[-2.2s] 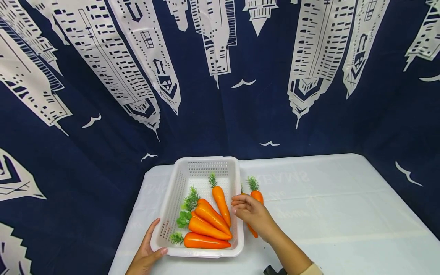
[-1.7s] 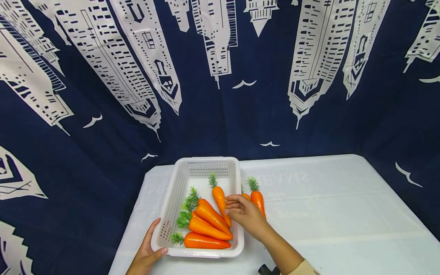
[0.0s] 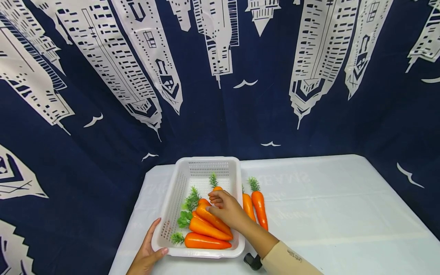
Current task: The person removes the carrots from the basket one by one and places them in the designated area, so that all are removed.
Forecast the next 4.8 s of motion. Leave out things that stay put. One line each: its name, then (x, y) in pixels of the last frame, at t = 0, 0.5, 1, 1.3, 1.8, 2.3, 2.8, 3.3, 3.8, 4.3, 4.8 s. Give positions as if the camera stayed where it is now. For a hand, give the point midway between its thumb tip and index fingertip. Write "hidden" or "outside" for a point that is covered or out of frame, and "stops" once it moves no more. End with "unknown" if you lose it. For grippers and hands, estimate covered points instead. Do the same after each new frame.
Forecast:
right hand: (212, 201) (208, 202) (206, 205) (205, 207) (203, 210) (203, 211) (206, 212) (208, 213) (207, 209) (206, 207) (207, 201)

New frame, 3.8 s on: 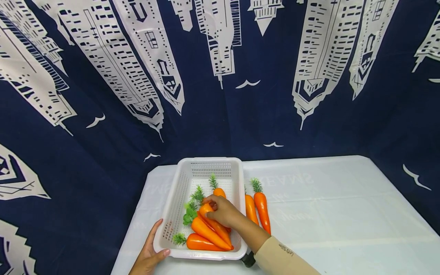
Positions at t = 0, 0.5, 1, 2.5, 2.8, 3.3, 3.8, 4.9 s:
orange toy carrot with feathery top: (214, 223) (214, 221) (215, 219) (223, 206) (227, 207) (238, 207) (246, 209) (265, 214)
right hand: (208, 210) (208, 208) (209, 202) (225, 185) (230, 185) (241, 185) (249, 188) (269, 193)

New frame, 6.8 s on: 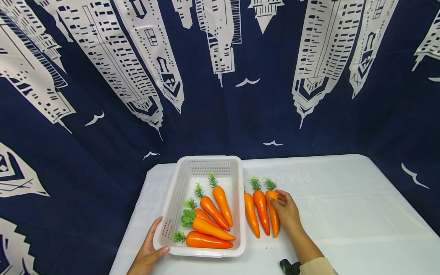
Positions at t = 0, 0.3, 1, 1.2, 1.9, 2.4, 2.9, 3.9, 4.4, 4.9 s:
right hand: (278, 194) (278, 195) (278, 196) (279, 196) (283, 197) (282, 197) (283, 193) (268, 190) (258, 194) (248, 201)

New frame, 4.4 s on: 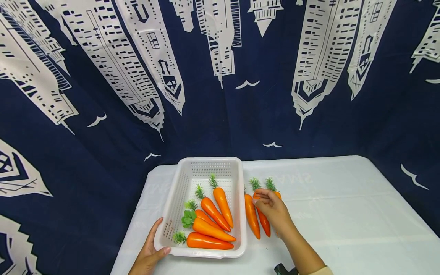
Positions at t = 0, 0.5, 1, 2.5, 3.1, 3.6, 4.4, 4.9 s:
orange toy carrot with broad leaves: (211, 230) (211, 230) (211, 230) (211, 230) (211, 230) (211, 230) (207, 230) (203, 239)
right hand: (258, 195) (248, 202) (240, 207) (215, 211) (209, 215) (205, 218) (202, 226) (202, 236)

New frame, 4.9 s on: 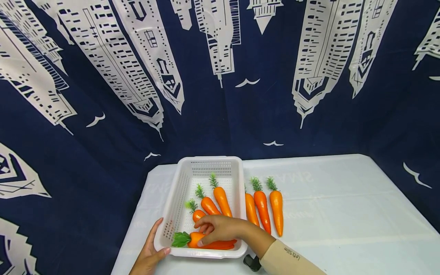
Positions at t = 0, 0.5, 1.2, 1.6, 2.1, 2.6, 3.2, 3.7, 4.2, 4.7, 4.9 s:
orange toy carrot with broad leaves: (202, 240) (203, 240) (204, 237) (207, 232) (208, 225) (212, 223) (217, 215) (229, 213) (242, 210) (253, 207) (258, 207)
right hand: (202, 237) (201, 240) (202, 235) (202, 228) (202, 219) (207, 212) (213, 203) (226, 199) (238, 194) (251, 191) (256, 190)

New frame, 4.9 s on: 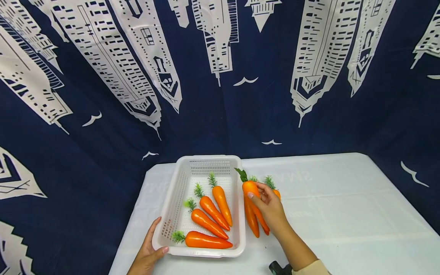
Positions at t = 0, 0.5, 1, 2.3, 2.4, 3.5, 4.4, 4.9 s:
orange toy carrot with broad leaves: (256, 206) (264, 204) (273, 203) (287, 209) (286, 210) (282, 210) stops
right hand: (254, 189) (263, 186) (274, 186) (291, 195) (291, 195) (289, 197) (292, 195) (292, 191)

